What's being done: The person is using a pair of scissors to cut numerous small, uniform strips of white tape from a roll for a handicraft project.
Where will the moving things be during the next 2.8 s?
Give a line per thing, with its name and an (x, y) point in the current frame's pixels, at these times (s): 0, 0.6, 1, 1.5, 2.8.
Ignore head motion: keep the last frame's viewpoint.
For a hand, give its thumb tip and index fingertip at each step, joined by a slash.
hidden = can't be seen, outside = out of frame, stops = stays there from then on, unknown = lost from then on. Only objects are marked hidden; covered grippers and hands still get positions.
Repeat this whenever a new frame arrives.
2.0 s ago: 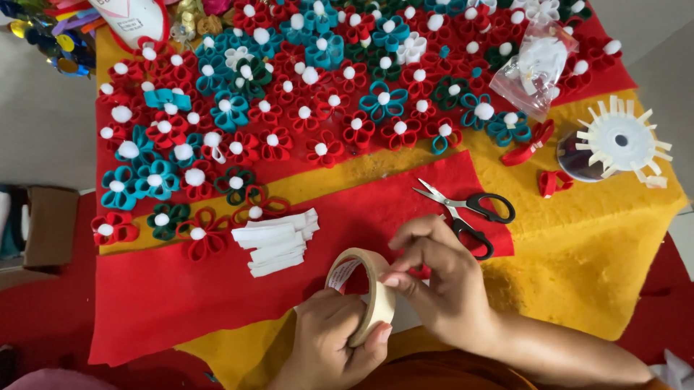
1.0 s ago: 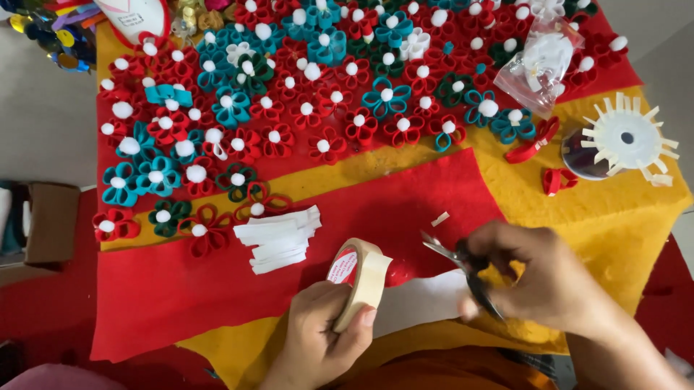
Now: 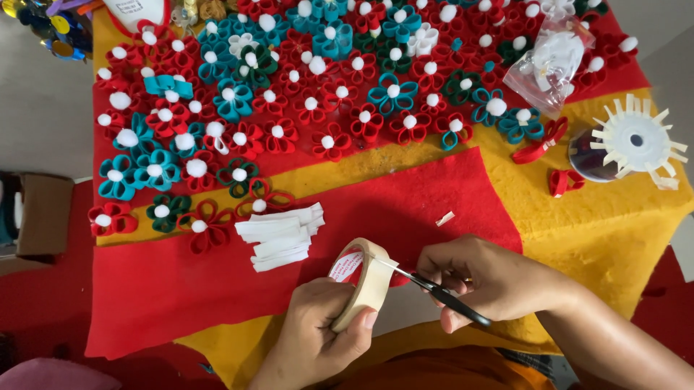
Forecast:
black-handled scissors: (434, 288) (433, 287) (432, 287) (430, 286) (458, 212)
right hand: (437, 333)/(436, 302) (437, 332)/(443, 299) (439, 329)/(443, 300) (438, 326)/(448, 298) (451, 239)/(447, 221)

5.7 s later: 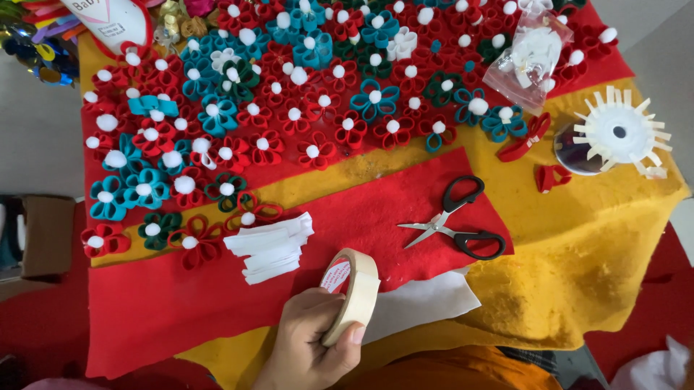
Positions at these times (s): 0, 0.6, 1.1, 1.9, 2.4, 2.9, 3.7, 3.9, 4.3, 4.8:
black-handled scissors: (453, 222) (462, 226) (492, 244) (444, 252) (448, 288) (427, 292) stops
left hand: (361, 328)/(346, 343) (365, 326)/(352, 338) (373, 323)/(362, 335) (389, 311)/(365, 333) (372, 316)/(350, 338) (360, 319)/(342, 337) (368, 319)/(343, 340) (370, 319)/(342, 342) (370, 318)/(342, 343) (371, 319)/(347, 340)
right hand: (603, 264)/(597, 225) (491, 257)/(481, 212) (475, 289)/(470, 213) (398, 281)/(415, 220) (445, 334)/(433, 295) (433, 328)/(424, 312) (420, 345)/(432, 304) (421, 347)/(440, 303) (425, 343)/(448, 301) (423, 342)/(447, 298)

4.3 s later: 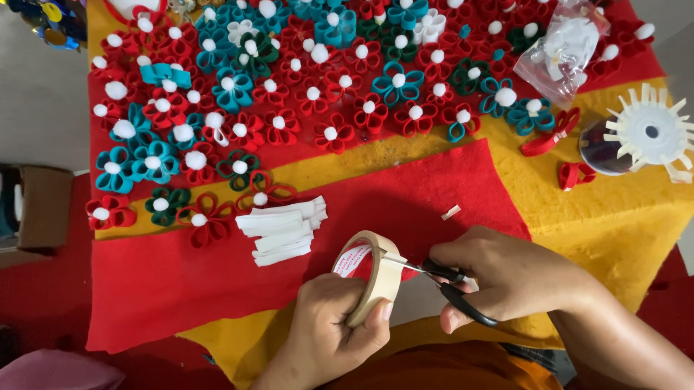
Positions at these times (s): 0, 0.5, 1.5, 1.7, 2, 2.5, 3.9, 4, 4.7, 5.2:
black-handled scissors: (442, 281) (446, 279) (456, 278) (463, 281) (462, 282) (457, 275) (446, 291) stops
right hand: (440, 333)/(464, 293) (437, 333)/(462, 290) (439, 335)/(457, 293) (452, 335)/(455, 301) (459, 331)/(469, 307) (447, 334)/(453, 295) (436, 333)/(435, 295) (438, 330)/(440, 298) (442, 334)/(453, 309) (443, 329)/(452, 309)

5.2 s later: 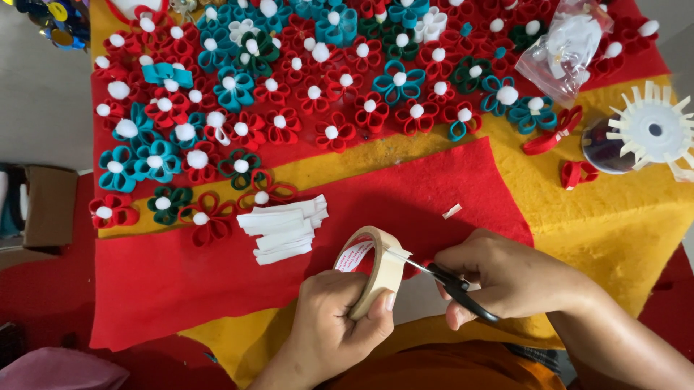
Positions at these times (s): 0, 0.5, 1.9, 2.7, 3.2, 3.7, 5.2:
black-handled scissors: (445, 282) (445, 280) (503, 198) (495, 198) (495, 198) (495, 198) (484, 204)
small cut strip of tape: hidden (396, 251) (470, 189) (439, 186) hidden hidden hidden
left hand: (389, 299)/(364, 319) (388, 300)/(366, 320) (387, 301)/(363, 321) (386, 303)/(362, 322) (387, 310)/(363, 330) (392, 305)/(372, 324) (398, 313)/(378, 326)
right hand: (446, 326)/(454, 306) (444, 325)/(463, 304) (509, 230)/(510, 171) (456, 194)/(455, 187) unknown

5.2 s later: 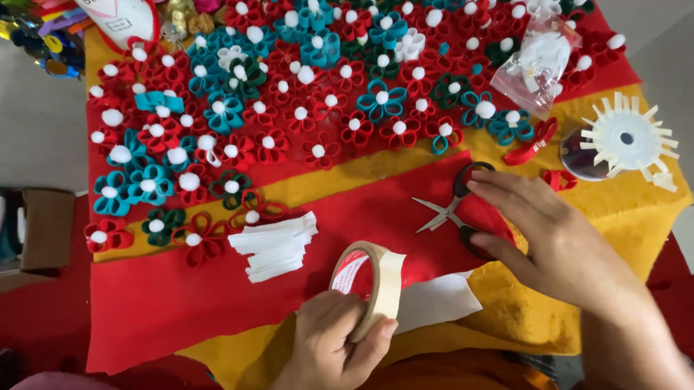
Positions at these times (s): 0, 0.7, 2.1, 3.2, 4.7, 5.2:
black-handled scissors: (460, 212) (507, 222) (438, 291) (436, 288) (484, 214) (484, 214)
left hand: (388, 321)/(368, 335) (374, 313)/(361, 327) (372, 320)/(350, 339) (373, 324)/(350, 343) (373, 325)/(354, 340) (372, 325)/(358, 338)
right hand: (477, 241)/(471, 189) (524, 249)/(537, 221) (441, 340)/(455, 306) (442, 330)/(457, 307) (448, 215)/(443, 207) (655, 180)/(650, 178)

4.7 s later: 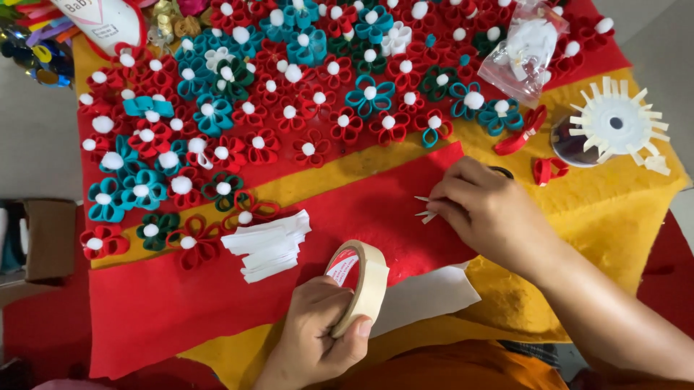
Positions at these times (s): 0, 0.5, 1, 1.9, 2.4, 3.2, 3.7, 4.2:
black-handled scissors: (455, 204) (455, 204) (455, 204) (455, 204) (455, 204) (465, 248) (438, 255) (427, 289)
left hand: (366, 319)/(347, 335) (365, 320)/(351, 333) (370, 321)/(355, 334) (367, 322)/(346, 338) (370, 324)/(351, 339) (390, 322)/(370, 335) (395, 317)/(374, 333) (354, 319)/(331, 338)
right hand: (440, 208)/(435, 199) (651, 164)/(647, 163) (645, 146)/(651, 157) unknown

